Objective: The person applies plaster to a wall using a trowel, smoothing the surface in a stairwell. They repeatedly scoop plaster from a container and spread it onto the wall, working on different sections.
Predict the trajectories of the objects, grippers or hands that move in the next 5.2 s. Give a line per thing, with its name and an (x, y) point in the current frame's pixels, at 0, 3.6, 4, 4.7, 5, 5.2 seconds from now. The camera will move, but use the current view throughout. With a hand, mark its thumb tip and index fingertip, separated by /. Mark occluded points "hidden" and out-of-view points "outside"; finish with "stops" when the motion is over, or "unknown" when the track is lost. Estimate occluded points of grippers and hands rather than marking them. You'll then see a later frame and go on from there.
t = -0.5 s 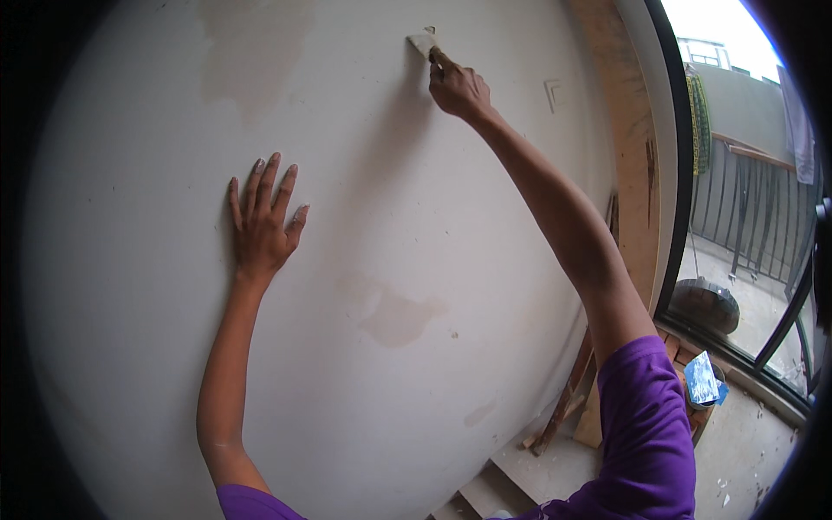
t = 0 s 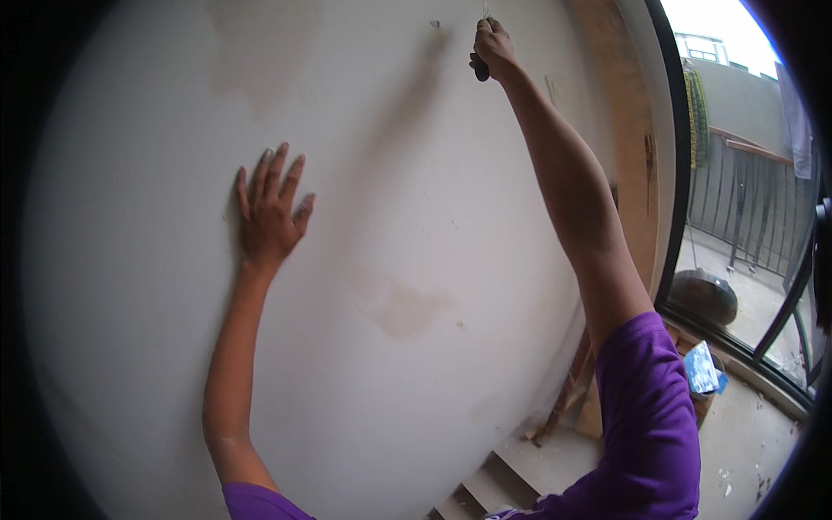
metal putty knife with black and red handle: (485, 31) outside outside (672, 448) (701, 403) (701, 410)
right hand: (481, 21)/(483, 22) outside outside (662, 444)/(660, 450) (695, 394)/(692, 400) (692, 398)/(690, 403)

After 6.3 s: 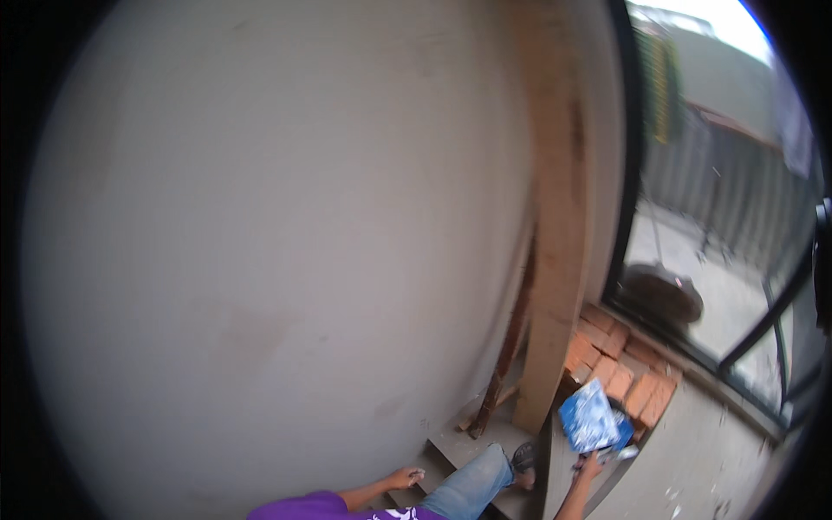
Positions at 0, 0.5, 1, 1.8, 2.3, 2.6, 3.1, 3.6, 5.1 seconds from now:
metal putty knife with black and red handle: (610, 456) (489, 456) (441, 457) (521, 442) (467, 409) (395, 401) (387, 394) (408, 385) (396, 431)
blue plaster-smeared scraper sheet: (589, 417) (404, 464) (344, 475) (354, 482) (382, 476) (389, 487) (400, 495) (404, 496) (366, 516)
black plaster bucket: (606, 425) (423, 457) (367, 458) (359, 465) (390, 458) (385, 472) (388, 484) (392, 487) (357, 509)
left hand: (425, 477)/(423, 472) (421, 472)/(420, 462) (378, 477)/(381, 466) (388, 482)/(399, 474) (429, 489)/(413, 480) (423, 494)/(418, 493) (427, 502)/(423, 498) (430, 503)/(429, 503) outside/(382, 518)
right hand: (595, 447)/(605, 451) (467, 470)/(472, 464) (427, 463)/(430, 453) (514, 459)/(525, 461) (469, 420)/(468, 415) (402, 395)/(396, 388) (366, 385)/(370, 384) (386, 376)/(386, 374) (379, 426)/(386, 426)

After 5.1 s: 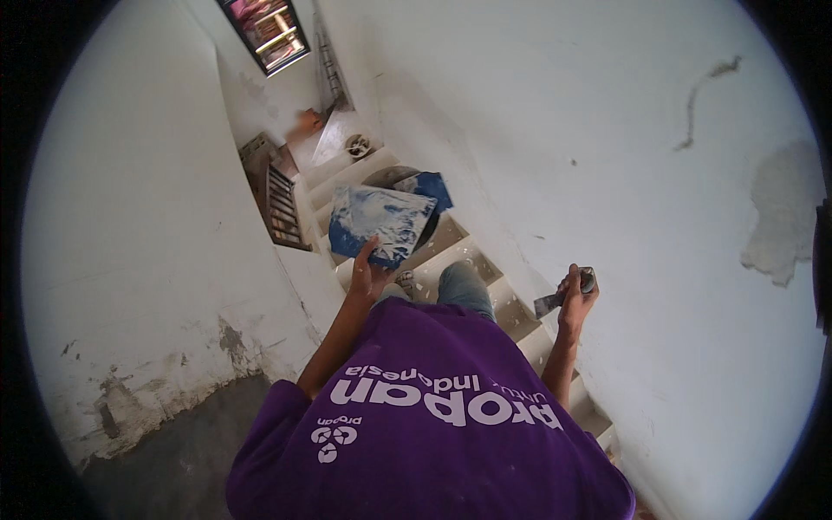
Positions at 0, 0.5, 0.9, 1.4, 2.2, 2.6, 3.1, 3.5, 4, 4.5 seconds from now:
metal putty knife with black and red handle: (562, 296) (522, 256) (563, 276) (538, 259) (531, 266) (554, 270) (591, 210) (518, 162) (469, 155) (376, 148)
blue plaster-smeared scraper sheet: (378, 226) (375, 210) (393, 209) (385, 208) (390, 210) (365, 207) (368, 216) (355, 225) (355, 242) (338, 245)
black plaster bucket: (398, 207) (402, 198) (410, 200) (403, 201) (410, 202) (383, 195) (387, 203) (371, 212) (371, 226) (342, 226)
left hand: (374, 239)/(383, 234) (369, 228)/(370, 219) (385, 222)/(396, 224) (382, 218)/(395, 221) (387, 217)/(398, 224) (359, 216)/(369, 222) (366, 225)/(377, 228) (354, 232)/(363, 238) (358, 255)/(365, 257) (344, 252)/(347, 247)
right hand: (574, 265)/(572, 280) (548, 220)/(540, 232) (606, 253)/(584, 258) (572, 217)/(556, 232) (544, 227)/(541, 245) (570, 232)/(568, 247) (623, 176)/(615, 192) (537, 129)/(531, 142) (477, 124)/(476, 137) (371, 127)/(373, 132)

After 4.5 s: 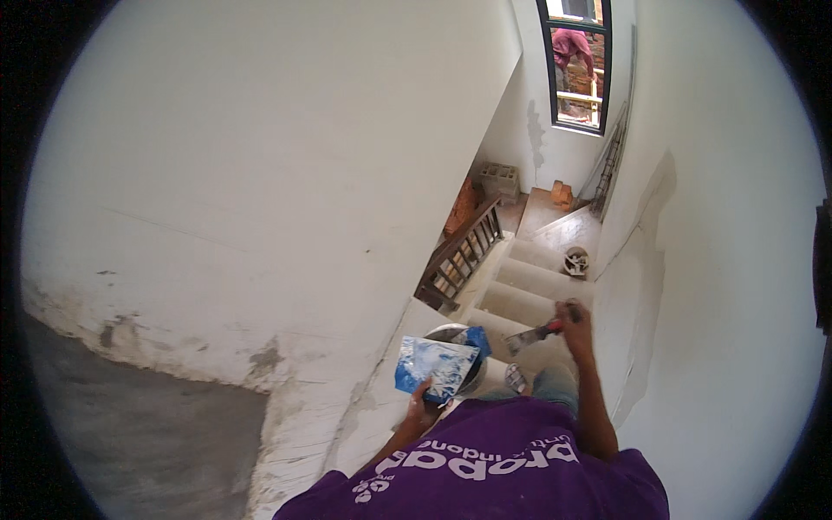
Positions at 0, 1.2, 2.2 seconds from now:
metal putty knife with black and red handle: (542, 330) (343, 223) (370, 263)
blue plaster-smeared scraper sheet: (434, 368) (434, 362) (446, 391)
left hand: (429, 379)/(440, 375) (436, 373)/(440, 364) (454, 398)/(454, 390)
right hand: (557, 306)/(556, 309) (362, 231)/(349, 199) (379, 270)/(384, 270)

